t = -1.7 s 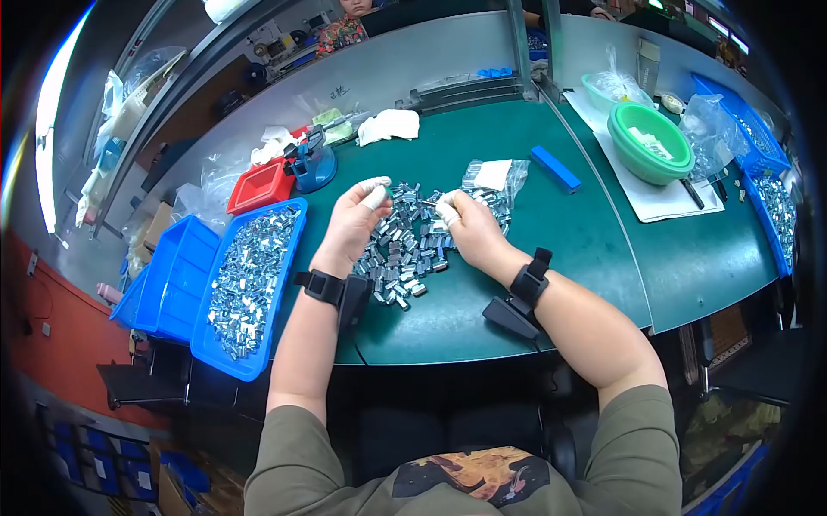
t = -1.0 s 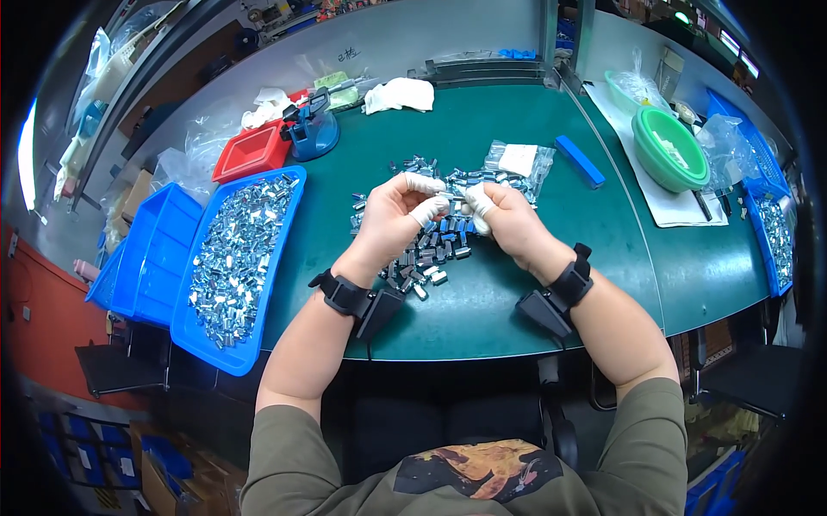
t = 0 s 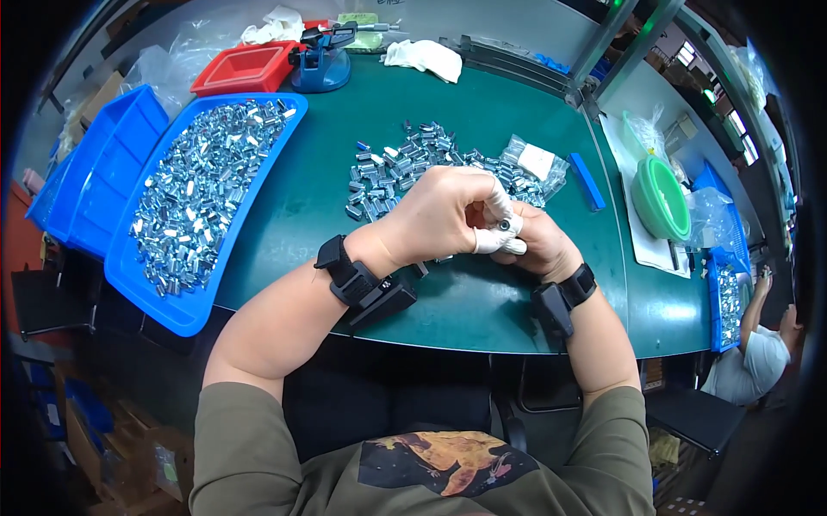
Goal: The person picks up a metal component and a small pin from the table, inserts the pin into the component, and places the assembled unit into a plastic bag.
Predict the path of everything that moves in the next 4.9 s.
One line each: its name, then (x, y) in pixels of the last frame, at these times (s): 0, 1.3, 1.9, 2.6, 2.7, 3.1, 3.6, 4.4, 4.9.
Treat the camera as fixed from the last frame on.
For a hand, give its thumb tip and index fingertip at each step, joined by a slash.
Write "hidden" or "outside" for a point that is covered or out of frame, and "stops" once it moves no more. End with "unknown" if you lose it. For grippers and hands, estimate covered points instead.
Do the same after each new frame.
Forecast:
thin metal pin: hidden hidden (491, 187) (478, 181) (480, 181) (487, 176) (480, 178) (498, 175) (509, 173)
silver hexagonal metal component: (504, 224) (502, 200) hidden hidden hidden hidden hidden hidden hidden
silver hexagonal metal component: hidden hidden hidden hidden hidden (480, 171) (468, 171) (490, 198) hidden
left hand: (502, 233)/(498, 218) (506, 214)/(497, 199) (361, 130)/(357, 120) (365, 143)/(372, 135) (390, 137)/(393, 128) (473, 168)/(474, 169) (466, 176)/(464, 170) (482, 211)/(484, 195) (429, 121)/(424, 107)
right hand: (499, 204)/(480, 216) (512, 193)/(501, 212) (499, 182)/(489, 192) (486, 191)/(478, 194) (489, 189)/(480, 190) (496, 184)/(488, 181) (488, 190)/(484, 189) (497, 188)/(479, 197) (517, 172)/(502, 184)

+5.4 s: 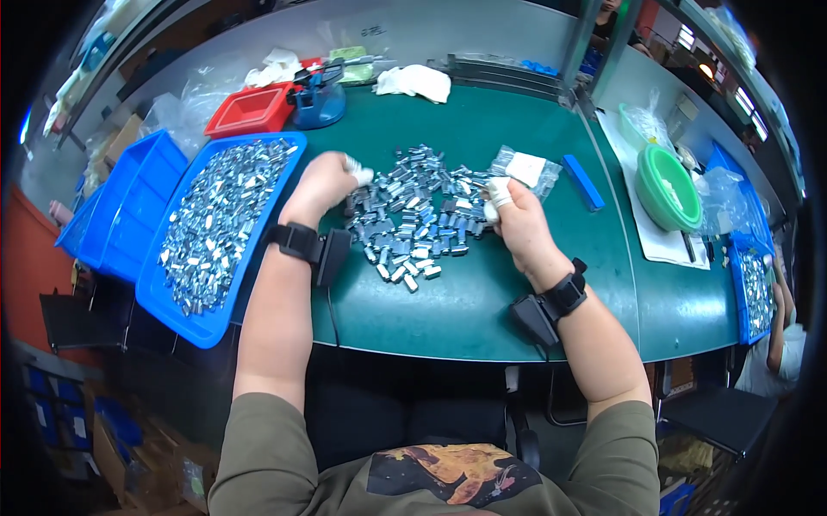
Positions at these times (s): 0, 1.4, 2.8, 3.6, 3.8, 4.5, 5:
thin metal pin: (485, 187) (455, 202) hidden hidden hidden (450, 188) (448, 189)
left hand: (365, 178)/(353, 172) (446, 206)/(447, 194) (442, 208)/(443, 197) (379, 154)/(391, 144) (381, 156)/(384, 150) (432, 176)/(443, 175) (426, 174)/(437, 175)
right hand: (491, 180)/(480, 191) (465, 195)/(461, 208) (448, 201)/(442, 212) (462, 198)/(459, 203) (458, 195)/(455, 201) (463, 194)/(461, 198) (461, 191)/(462, 195)

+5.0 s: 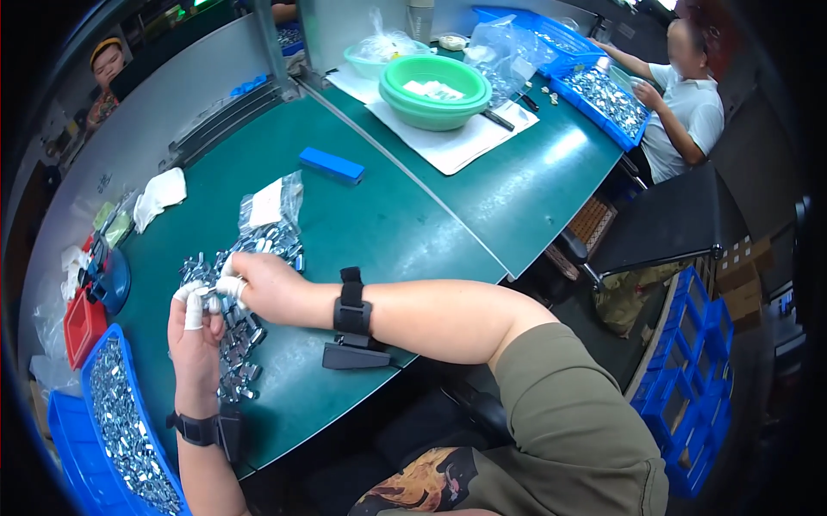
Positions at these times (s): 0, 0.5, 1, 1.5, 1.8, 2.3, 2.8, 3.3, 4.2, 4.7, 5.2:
left hand: (190, 297)/(200, 286) (189, 299)/(200, 296) (194, 307)/(197, 301) (191, 303)/(196, 295) (190, 301)/(193, 295) (197, 307)/(195, 302) (219, 306)/(214, 297) (220, 302)/(213, 290) (210, 307)/(206, 295) (211, 312)/(207, 296) (215, 302)/(212, 289)
right hand: (224, 284)/(231, 282) (219, 281)/(229, 282) (217, 285)/(226, 298) (218, 277)/(221, 278) (219, 279)/(221, 281) (218, 281)/(226, 288) (224, 284)/(233, 302) (229, 276)/(238, 293) (224, 293)/(235, 304) (219, 296)/(225, 307) (222, 292)/(234, 303)

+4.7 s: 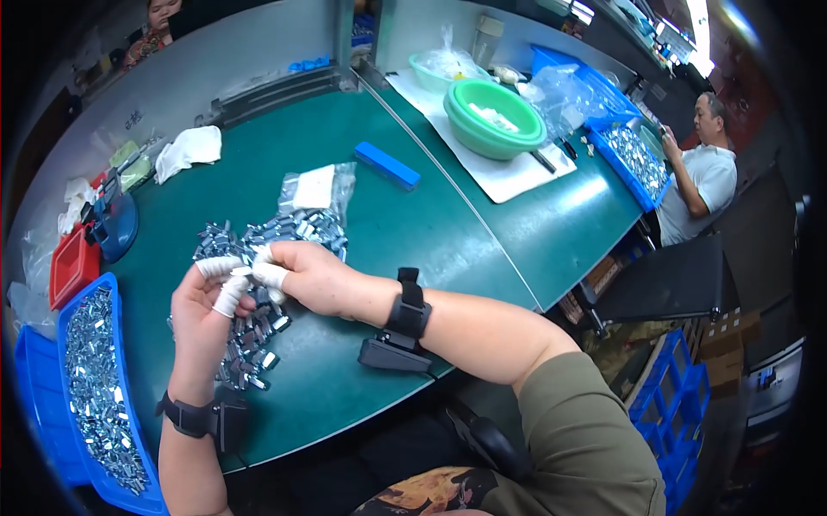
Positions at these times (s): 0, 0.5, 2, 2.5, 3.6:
left hand: (240, 280)/(239, 263) (247, 271)/(246, 256) (213, 251)/(211, 238) (225, 243)/(230, 227) (210, 250)/(208, 249)
right hand: (253, 265)/(256, 279) (259, 262)/(267, 277) (272, 235)/(273, 235) (272, 248)/(265, 243) (285, 231)/(281, 254)

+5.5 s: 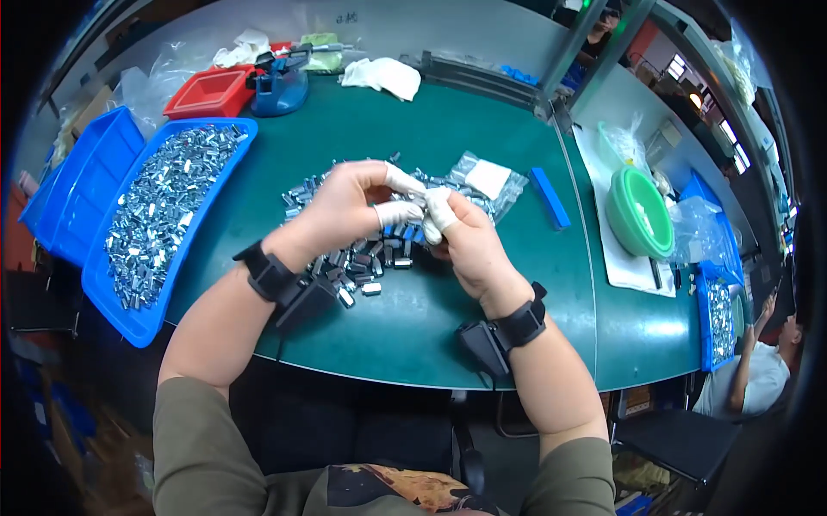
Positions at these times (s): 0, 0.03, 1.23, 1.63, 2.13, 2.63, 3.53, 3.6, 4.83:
silver hexagonal metal component: hidden hidden hidden hidden (425, 187) (432, 205) (428, 185) (428, 186) hidden
left hand: (409, 221)/(415, 203) (413, 216)/(418, 198) (323, 127)/(322, 106) (370, 173)/(375, 155) (418, 190)/(427, 184) (430, 219)/(429, 205) (422, 190)/(426, 182) (422, 191)/(426, 182) (387, 156)/(381, 147)
right hand: (423, 206)/(410, 218) (430, 199)/(415, 210) (450, 192)/(436, 206) (443, 197)/(431, 206) (455, 191)/(445, 198) (445, 199)/(431, 211) (462, 183)/(449, 178) (461, 184)/(447, 179) (447, 192)/(431, 205)

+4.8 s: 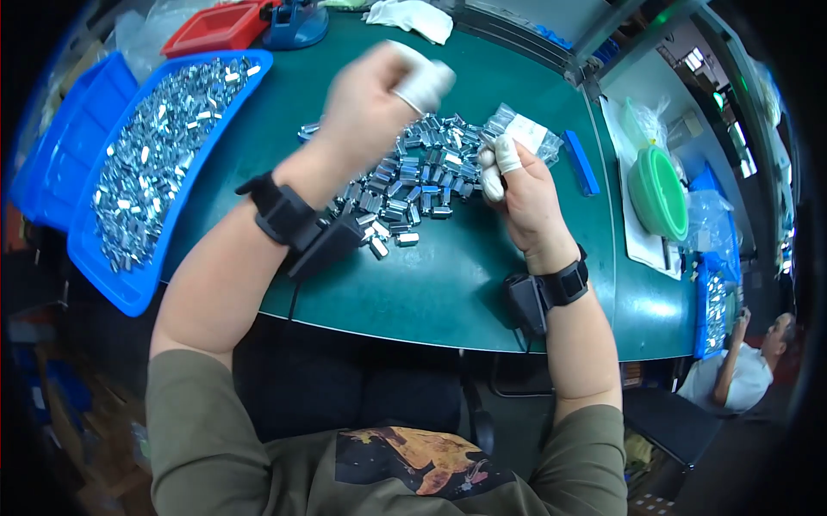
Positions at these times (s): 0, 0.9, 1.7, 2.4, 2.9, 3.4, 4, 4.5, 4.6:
thin metal pin: (492, 139) (480, 138) (480, 142) (480, 146) (477, 141) (477, 135) (479, 144) (481, 152) (481, 154)
silver hexagonal metal component: hidden (474, 133) (492, 169) hidden hidden hidden hidden hidden hidden
silver hexagonal metal component: hidden hidden hidden hidden hidden (444, 120) (468, 166) (467, 168) (449, 114)
left hand: (447, 96)/(437, 86) (462, 133)/(469, 127) (482, 178)/(494, 162) (197, 59)/(179, 67) (430, 104)/(426, 89) (442, 124)/(450, 115) (469, 169)/(478, 138) (467, 165)/(483, 136) (455, 132)/(464, 104)
right hand: (500, 144)/(480, 156) (489, 142)/(475, 140) (499, 155)/(478, 169) (491, 144)/(474, 161) (487, 140)/(471, 157) (489, 145)/(475, 146) (483, 159)/(466, 162) (486, 162)/(463, 170) (492, 153)/(473, 160)

